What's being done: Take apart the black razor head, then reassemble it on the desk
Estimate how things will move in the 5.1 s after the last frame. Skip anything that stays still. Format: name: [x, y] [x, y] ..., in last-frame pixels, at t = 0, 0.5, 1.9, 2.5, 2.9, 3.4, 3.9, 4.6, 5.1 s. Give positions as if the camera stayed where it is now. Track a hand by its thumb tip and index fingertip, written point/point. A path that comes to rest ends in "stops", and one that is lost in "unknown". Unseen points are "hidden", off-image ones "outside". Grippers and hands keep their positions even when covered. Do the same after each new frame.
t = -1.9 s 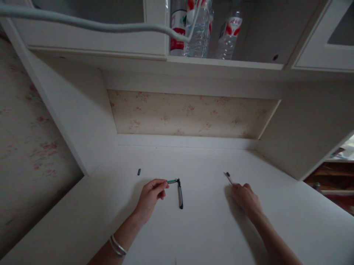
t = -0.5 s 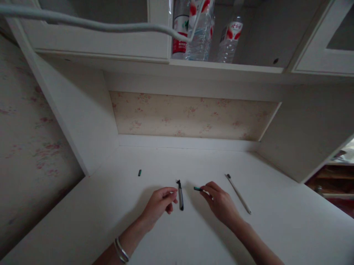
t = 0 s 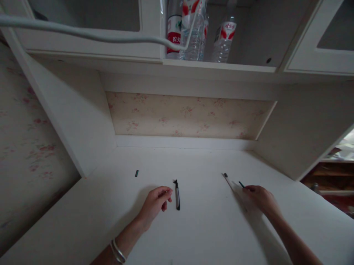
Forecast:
black and grey razor handle: [178, 195] [178, 195] [178, 192] [182, 185] [178, 202] stops
green razor blade cartridge: [137, 173] [137, 173] hidden [162, 177] [163, 180] [166, 181] [168, 182] [169, 184] [168, 186]
left hand: [172, 191]/[173, 193] [157, 184]/[157, 186] [149, 172]/[149, 165] [158, 178]/[162, 172] [158, 179]/[162, 174] [161, 182]/[164, 176] [163, 184]/[166, 177] [166, 188]/[168, 180] [165, 191]/[167, 180]
right hand: [244, 189]/[244, 190] [241, 189]/[242, 191] [177, 190]/[179, 191] [179, 178]/[181, 177] [173, 195]/[175, 192] [175, 186]/[170, 197] [175, 188]/[173, 200] stops

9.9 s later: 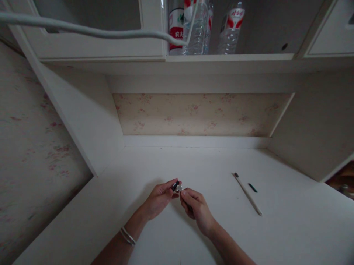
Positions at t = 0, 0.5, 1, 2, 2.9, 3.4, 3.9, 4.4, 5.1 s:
black and grey razor handle: [186, 203] [187, 203] [189, 205] [187, 193] [183, 203] [186, 191] [230, 182] [239, 186] [239, 185]
green razor blade cartridge: [175, 185] [176, 187] [177, 190] [175, 185] [176, 183] [180, 178] [223, 169] [233, 176] [232, 175]
left hand: [172, 191]/[177, 181] [173, 193]/[178, 182] [174, 196]/[181, 188] [175, 189]/[176, 181] [176, 187]/[176, 185] [176, 188]/[175, 179] [181, 197]/[181, 188] [182, 202]/[182, 192] [182, 203]/[182, 193]
right hand: [183, 190]/[184, 203] [181, 190]/[183, 203] [181, 191]/[181, 203] [181, 191]/[179, 192] [180, 190]/[173, 194] [183, 190]/[182, 182] [226, 181]/[225, 180] [237, 184]/[237, 187] [237, 183]/[237, 185]

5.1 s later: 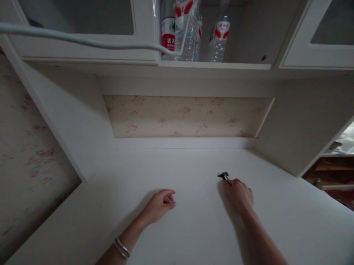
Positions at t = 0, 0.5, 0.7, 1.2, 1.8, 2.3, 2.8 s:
black and grey razor handle: [229, 183] [228, 187] [229, 187] [227, 185] [234, 184] [235, 188] [235, 188]
right hand: [227, 181]/[227, 184] [236, 185]/[236, 187] [239, 184]/[238, 188] [227, 184]/[227, 187] [234, 185]/[237, 190] [193, 194]/[191, 197] [170, 209]/[165, 212]

